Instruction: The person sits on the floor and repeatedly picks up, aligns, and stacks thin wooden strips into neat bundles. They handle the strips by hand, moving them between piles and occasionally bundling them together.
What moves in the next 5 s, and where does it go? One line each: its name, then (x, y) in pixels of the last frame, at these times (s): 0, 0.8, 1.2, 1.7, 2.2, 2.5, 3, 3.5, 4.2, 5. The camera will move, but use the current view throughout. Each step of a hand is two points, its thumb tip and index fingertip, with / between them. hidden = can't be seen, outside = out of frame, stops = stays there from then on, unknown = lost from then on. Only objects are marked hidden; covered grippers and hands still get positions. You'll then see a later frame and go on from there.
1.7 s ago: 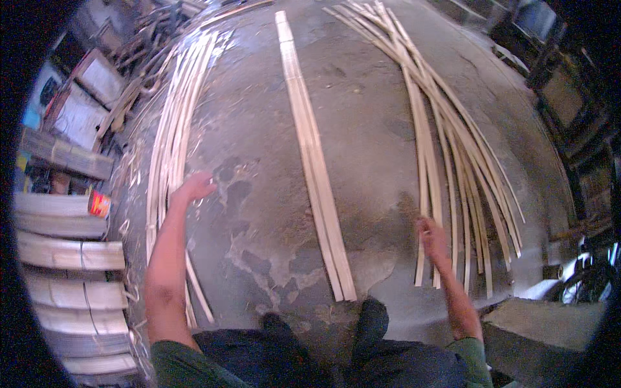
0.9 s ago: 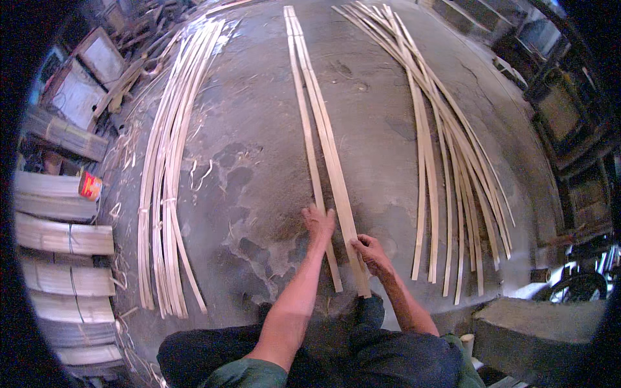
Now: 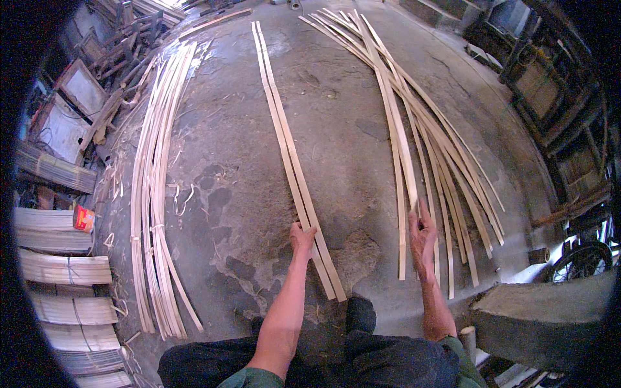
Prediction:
bundle of thin wooden strips: (152, 170) (152, 170) (152, 170) (152, 170) (152, 170) (152, 170) (152, 170) (152, 170) (152, 170) (156, 221)
thin wooden strip: (402, 141) (404, 160) hidden hidden hidden hidden hidden hidden hidden hidden
thin wooden strip: (295, 160) (301, 165) (335, 134) (429, 130) (445, 111) (455, 127) hidden hidden hidden hidden
thin wooden strip: (285, 160) (298, 162) (300, 161) (309, 155) (323, 147) (328, 144) (365, 113) (403, 129) hidden hidden
left hand: (312, 228)/(302, 224) (323, 228)/(318, 226) (327, 233)/(323, 233) (330, 235)/(326, 235) (329, 237)/(326, 238) (327, 232)/(326, 236) (366, 213)/(367, 219) (357, 181)/(351, 160) (200, 279)/(197, 266) (167, 291)/(160, 295)
right hand: (411, 214)/(418, 203) (408, 232)/(414, 225) (382, 235)/(380, 244) (450, 195)/(457, 189) (496, 178)/(500, 171) (492, 179)/(499, 174) (372, 265)/(376, 248) (400, 236)/(409, 220) (415, 246)/(420, 233) (370, 203)/(367, 191)

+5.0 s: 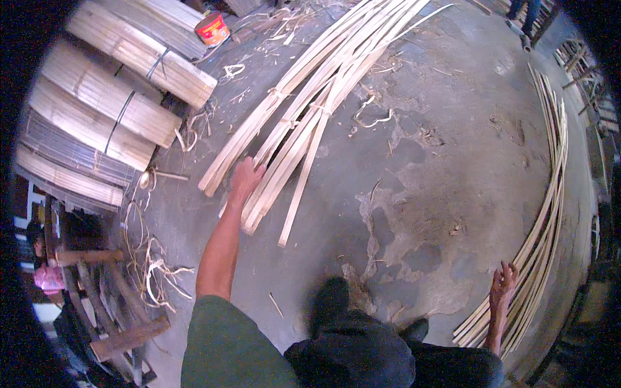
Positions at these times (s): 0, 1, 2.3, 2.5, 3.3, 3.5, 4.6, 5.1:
bundle of thin wooden strips: (309, 97) (362, 127) (398, 169) (390, 175) (383, 172) (392, 167) (397, 172) (400, 178)
thin bamboo tie: (289, 123) (328, 213) (367, 220) (366, 214) (363, 193) (368, 197) (371, 214) (373, 220)
left hand: (264, 168)/(250, 163) (317, 296)/(292, 283) (346, 285)/(332, 274) (343, 275)/(331, 269) (338, 257)/(345, 269) (337, 258)/(344, 270) (338, 302)/(340, 272) (339, 307)/(341, 273)
right hand: (498, 272)/(503, 263) (367, 174)/(339, 176) (405, 204)/(390, 206) (398, 215)/(385, 220) (389, 208)/(394, 193) (390, 209)/(391, 199) (388, 221)/(389, 217) (388, 226)/(383, 228)

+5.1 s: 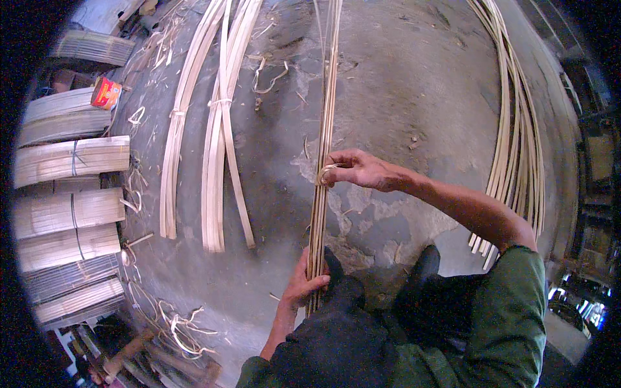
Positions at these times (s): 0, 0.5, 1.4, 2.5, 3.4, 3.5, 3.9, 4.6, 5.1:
bundle of thin wooden strips: (327, 121) (317, 125) (332, 106) (345, 88) (362, 52) (358, 53) (385, 90) (469, 101) (429, 82)
thin bamboo tie: (325, 175) (319, 189) (329, 189) (481, 22) hidden hidden hidden hidden hidden
left hand: (330, 279)/(317, 244) (326, 265)/(306, 240) (317, 245)/(320, 246) (330, 225)/(329, 226) (361, 176)/(358, 181) (359, 172)/(357, 179) (384, 164)/(387, 172) (406, 98)/(382, 113) (398, 95)/(404, 100)
right hand: (324, 180)/(323, 183) (341, 205)/(342, 202) (343, 210)/(348, 206) (451, 32)/(443, 30) (349, 93)/(354, 94) (348, 98)/(353, 99) (471, 169)/(465, 171) (443, 209)/(431, 207) (420, 238)/(412, 232)

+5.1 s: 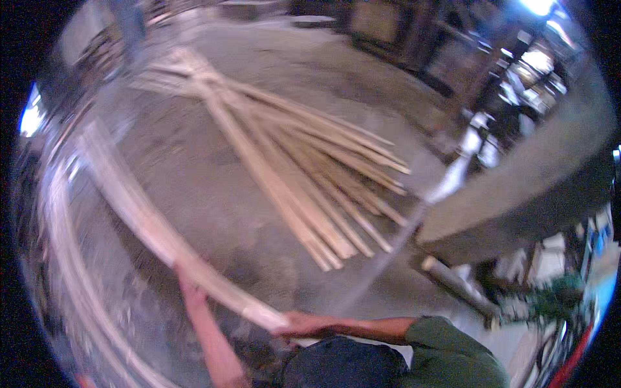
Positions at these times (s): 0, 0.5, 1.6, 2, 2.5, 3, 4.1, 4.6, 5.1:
bundle of thin wooden strips: (165, 242) (180, 216) (219, 235) (202, 236) (169, 231) stops
thin wooden strip: hidden hidden hidden hidden (148, 257) (142, 274) (141, 265) (143, 264) (141, 274)
thin wooden strip: hidden hidden hidden hidden (138, 274) (139, 279) (143, 266) (133, 282) (131, 290)
left hand: (173, 260)/(186, 249) (202, 247)/(214, 248) (248, 276)/(252, 275) (278, 268)/(286, 267) (233, 272)/(242, 271) (217, 296)/(223, 296) (218, 295)/(222, 294) (226, 299)/(212, 295) (223, 307)/(208, 307)
right hand: (273, 332)/(272, 328) (282, 329)/(282, 322) (305, 274)/(307, 259) (303, 276)/(305, 268) (265, 287)/(264, 275) (257, 297)/(256, 294) (255, 293)/(252, 281) (249, 303)/(243, 287) (243, 317)/(232, 301)

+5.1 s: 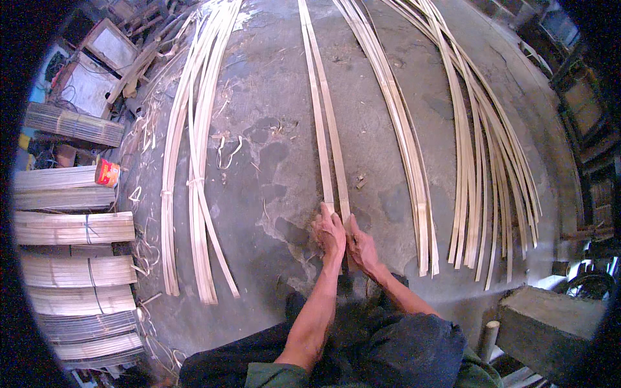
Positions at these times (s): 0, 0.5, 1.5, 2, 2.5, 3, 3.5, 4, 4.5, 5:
bundle of thin wooden strips: (401, 121) (411, 131) stops
thin wooden strip: (334, 128) (353, 130) (357, 124) (357, 121) (371, 124) stops
thin wooden strip: hidden hidden (389, 126) (373, 122) (367, 125) (370, 125) (371, 143) (371, 127) stops
thin wooden strip: hidden hidden (415, 118) (415, 118) (415, 118) (415, 118) (415, 118) (415, 118) (421, 126) (372, 127)
left hand: (338, 214)/(322, 203) (351, 219)/(339, 206) (362, 209)/(349, 201) (369, 214)/(354, 200) (366, 213)/(361, 193) (366, 216)/(361, 196) (367, 216)/(362, 196) (370, 218)/(364, 197) stops
right hand: (349, 236)/(352, 216) (418, 241)/(427, 225) (394, 240)/(403, 223) (383, 233)/(389, 219) (379, 242)/(385, 225) (376, 243)/(384, 225) (374, 244)/(381, 226) (429, 234)/(435, 224) (434, 239)/(438, 228) (390, 226)/(395, 212)

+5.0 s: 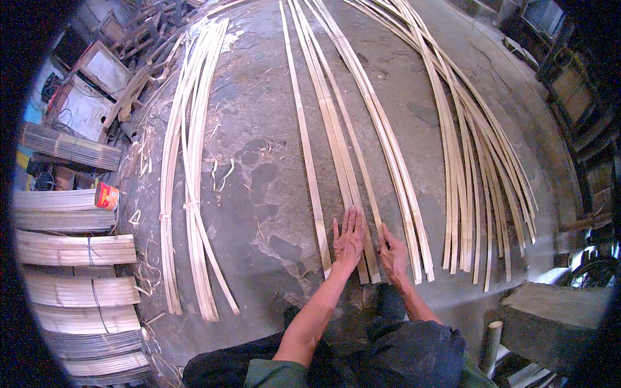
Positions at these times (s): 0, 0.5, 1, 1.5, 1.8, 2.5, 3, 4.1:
thin wooden strip: (355, 142) (354, 142) (352, 148) (349, 144) (348, 141) (352, 146) (354, 156) (363, 192)
right hand: (381, 237)/(386, 223) (378, 242)/(382, 228) (375, 243)/(376, 230) (373, 241)/(375, 228) (373, 243)/(376, 229) (375, 244)/(377, 230) (375, 244)/(377, 230) (381, 276)/(387, 259)

